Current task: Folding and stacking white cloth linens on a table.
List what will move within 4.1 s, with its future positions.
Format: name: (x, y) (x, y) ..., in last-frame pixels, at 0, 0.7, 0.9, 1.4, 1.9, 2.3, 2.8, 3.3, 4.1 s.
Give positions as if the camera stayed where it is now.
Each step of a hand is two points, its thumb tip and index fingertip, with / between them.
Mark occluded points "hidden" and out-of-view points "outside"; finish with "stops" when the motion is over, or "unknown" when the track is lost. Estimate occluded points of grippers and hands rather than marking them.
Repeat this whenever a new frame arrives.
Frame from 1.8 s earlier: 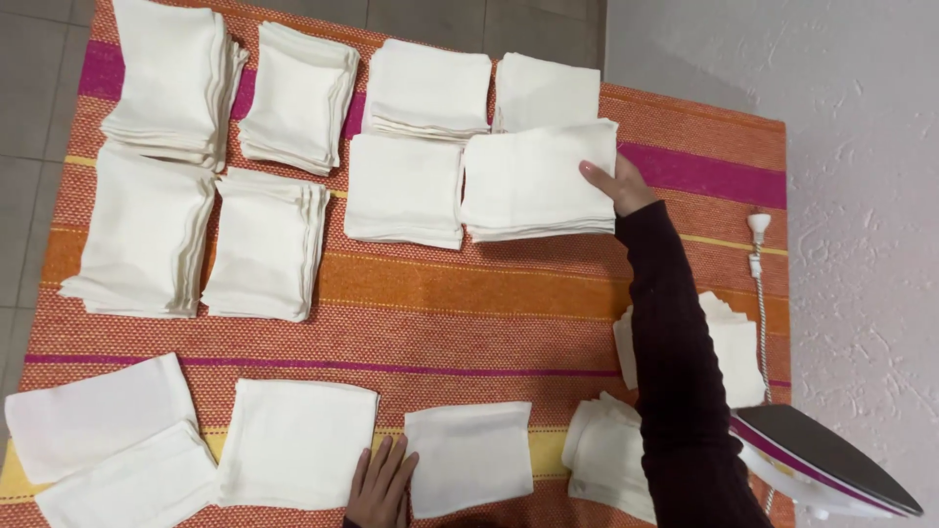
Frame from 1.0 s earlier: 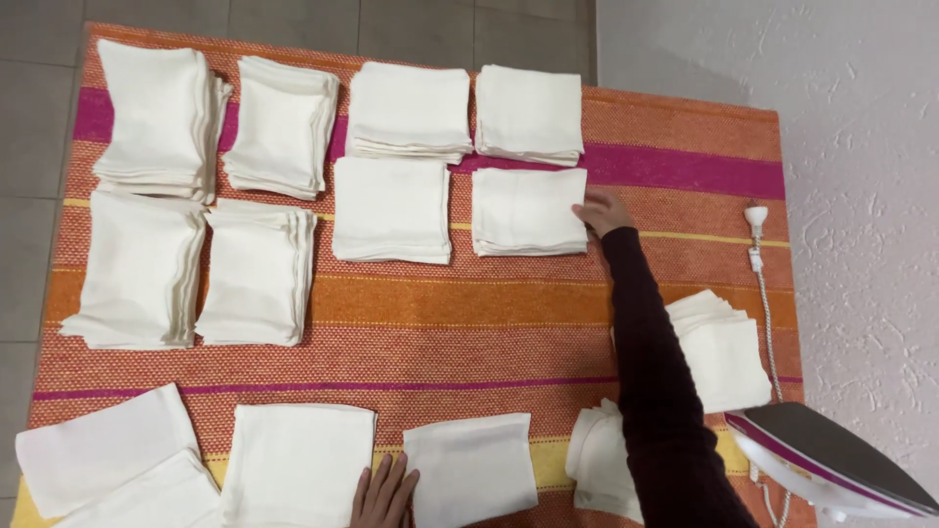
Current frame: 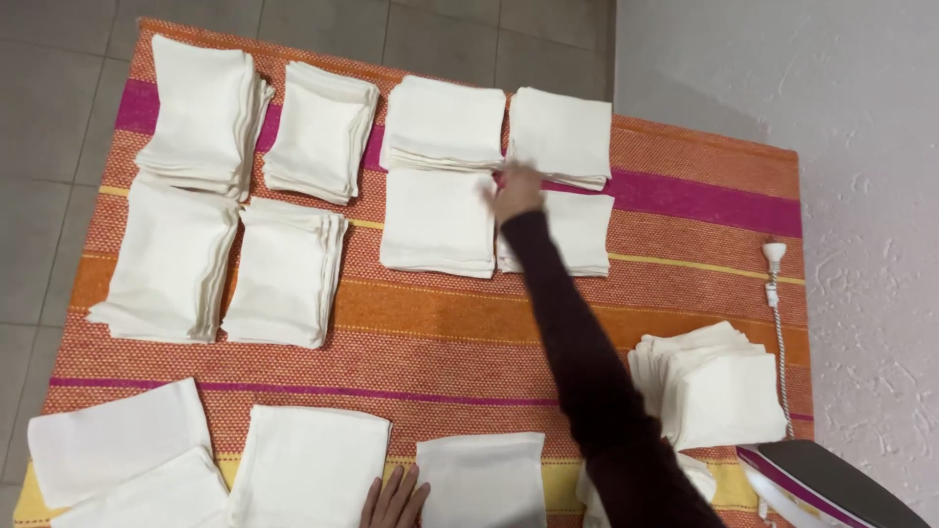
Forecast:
thin white cloth: (481, 483) (481, 483) (481, 483) (481, 483) (481, 483) (481, 483) (476, 478) (503, 492) outside
uneven pile of cream cloths: (690, 481) (690, 481) (690, 481) (690, 481) (690, 481) (690, 481) outside outside outside
left hand: (425, 510)/(427, 487) (431, 505)/(433, 486) (430, 505)/(434, 484) (439, 514)/(448, 484) (472, 464)/(454, 425) (503, 458)/(480, 434) (462, 461)/(457, 428) (529, 468)/(536, 442) outside/(578, 487)
right hand: (480, 189)/(500, 166) (533, 173)/(547, 136) (630, 364)/(632, 383) (804, 506)/(810, 523) outside outside (675, 507)/(695, 506) (718, 476)/(753, 467) outside/(666, 513)

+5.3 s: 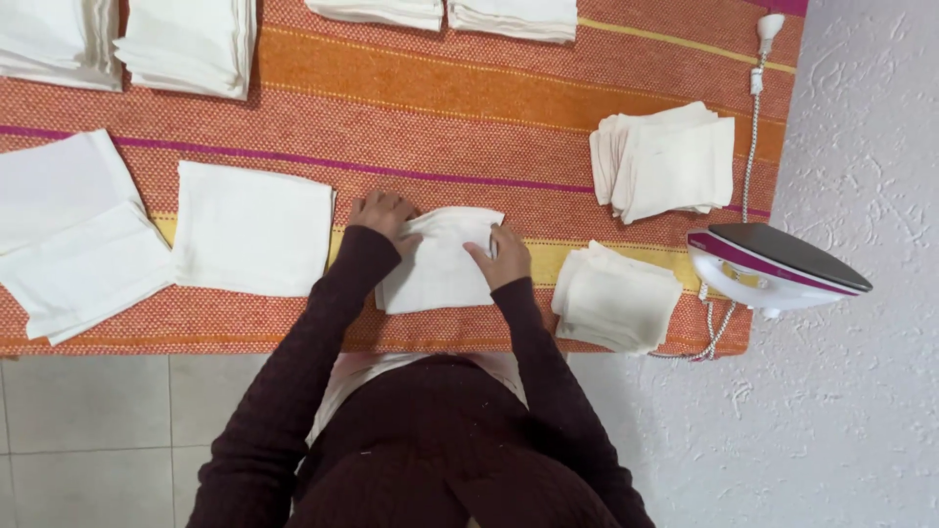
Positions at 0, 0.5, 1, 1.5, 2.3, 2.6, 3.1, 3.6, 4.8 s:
thin white cloth: (439, 261) (498, 229) (442, 293) (410, 286) (322, 184) (323, 158) stops
thin white cloth: (506, 218) (506, 218) (506, 218) (506, 218) (506, 218) (506, 218) (504, 220) (501, 160) (495, 161)
cream-white cloth: (252, 229) (252, 229) (252, 229) (266, 239) (140, 334) (218, 300) (366, 286) (368, 284) (446, 269)
left hand: (416, 241)/(408, 216) (451, 215)/(444, 184) (389, 293)/(383, 268) (253, 217)/(186, 196) (126, 344)/(114, 294) (227, 314)/(219, 271) (326, 259)/(321, 245) (335, 270)/(326, 261) (401, 222)/(393, 191)
right hand: (468, 245)/(491, 230) (528, 218)/(543, 220) (493, 275)/(492, 269) (447, 265)/(455, 265) (358, 172)/(370, 175) (438, 211)/(445, 182) (537, 207)/(564, 197) (561, 145)/(564, 127) (518, 250)/(534, 225)

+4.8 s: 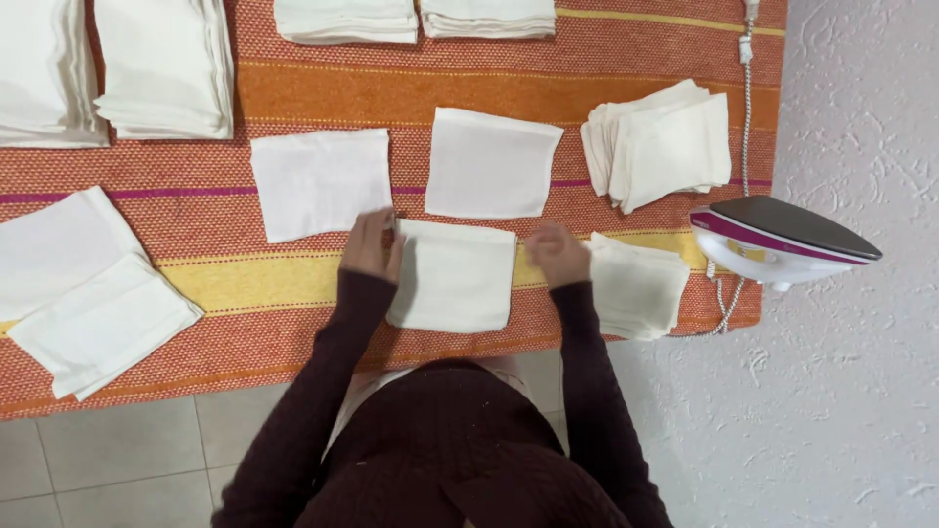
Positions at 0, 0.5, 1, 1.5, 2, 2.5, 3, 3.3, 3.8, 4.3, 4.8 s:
cream-white cloth: (452, 276) (452, 276) (452, 276) (452, 276) (455, 280) (454, 279) (461, 297) (464, 270) (469, 169) (478, 169) (478, 169)
left hand: (404, 234)/(392, 205) (443, 128)/(436, 115) (328, 168)/(305, 131) (357, 145)/(340, 123) (424, 245)/(428, 231) (431, 271)/(421, 275) (453, 292)/(458, 263) (437, 262)/(455, 250) (429, 151)/(415, 139) (409, 214)/(407, 181) (411, 254)/(402, 243)
right hand: (522, 251)/(536, 224) (525, 193)/(558, 164) (504, 188)/(508, 161) (498, 246)/(519, 221) (502, 259)/(508, 234) (500, 245)/(508, 238) (460, 302)/(470, 258) (507, 273)/(510, 257) (510, 163)/(524, 146) (528, 211)/(549, 184) (504, 261)/(515, 258)

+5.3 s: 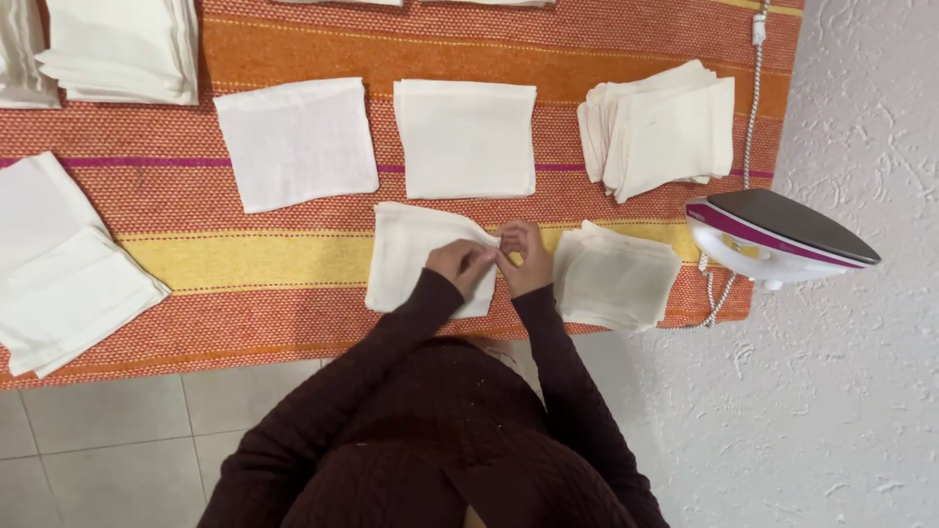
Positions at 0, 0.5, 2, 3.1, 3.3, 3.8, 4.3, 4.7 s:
cream-white cloth: (431, 258) (430, 261) (468, 137) (465, 145) stops
left hand: (494, 259)/(485, 260) (471, 241)/(467, 240) (402, 110)/(394, 104) (426, 215)/(435, 186) (429, 233)/(445, 204) (574, 469)/(572, 476) outside (363, 275)/(369, 260)
right hand: (492, 250)/(506, 227) (488, 246)/(501, 214) (521, 118)/(527, 111) (675, 150)/(678, 157) (674, 142)/(684, 152) (607, 162)/(653, 139) (590, 145)/(638, 120) (601, 217)/(648, 199)

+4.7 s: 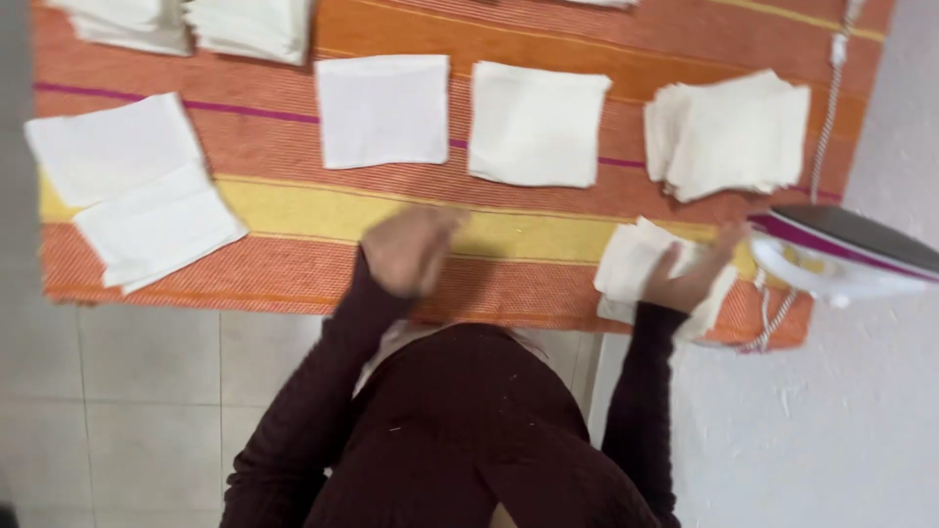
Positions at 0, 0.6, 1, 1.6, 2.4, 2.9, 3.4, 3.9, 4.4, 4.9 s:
thin white cloth: (383, 111) (383, 111) (417, 113) (420, 147) stops
uneven pile of cream cloths: (660, 279) (660, 279) (660, 279) (671, 304) (726, 276) (797, 331) (755, 303) (562, 291) (575, 307) (575, 307)
thin stack of white cloths: hidden hidden hidden hidden (618, 293) (621, 294) (411, 258) (368, 257) stops
left hand: (445, 243)/(454, 229) (457, 169)/(465, 154) (423, 134)/(422, 128) (532, 260)/(546, 242) (573, 290)/(575, 277) (601, 278)/(601, 274) (381, 255)/(375, 250) (377, 261)/(385, 260) (568, 342)/(587, 302) (548, 271)/(543, 269)
right hand: (676, 238)/(732, 228) (660, 301)/(684, 283) (644, 278)/(648, 259) (628, 329)/(641, 280) (712, 315)/(723, 302) (777, 371)/(777, 364) (753, 355)/(759, 328) (522, 324)/(528, 294) (596, 311)/(612, 308) (619, 317)/(623, 305)

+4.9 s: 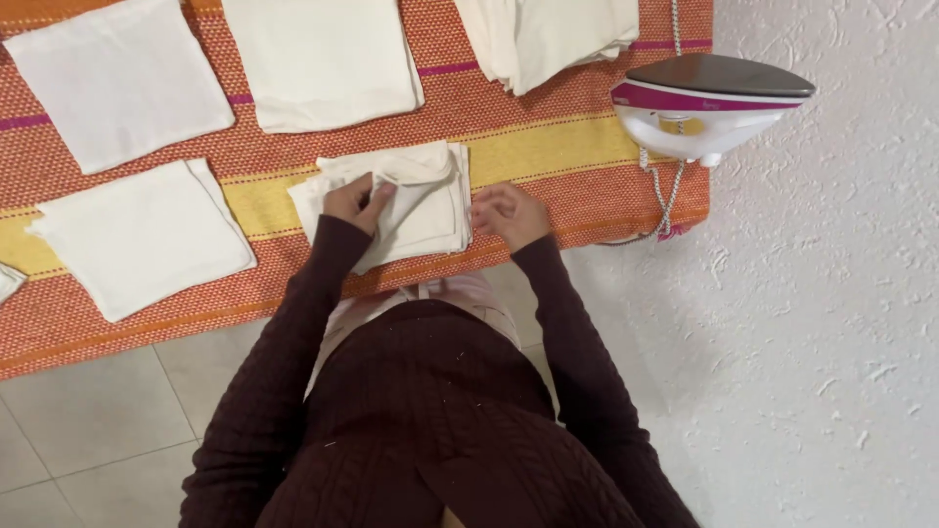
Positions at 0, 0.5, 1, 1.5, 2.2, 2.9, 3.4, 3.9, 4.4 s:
uneven pile of cream cloths: (384, 205) (384, 205) (384, 205) (384, 205) (406, 217) (377, 208) stops
bunch of small cream cloths: (405, 191) (400, 204) (370, 180) (537, 216) (573, 207) stops
left hand: (391, 188)/(389, 188) (376, 216)/(381, 235) (357, 193)/(360, 193) (515, 273)/(524, 254) (377, 207)/(355, 192) (394, 245)/(393, 237) (367, 199)/(343, 191) (358, 196)/(345, 201) (361, 198)/(343, 200)
right hand: (481, 207)/(483, 195) (453, 237)/(476, 238) (481, 183)/(476, 169) (548, 215)/(534, 200) (578, 208)/(605, 184) (414, 219)/(397, 189) (405, 216)/(383, 214) stops

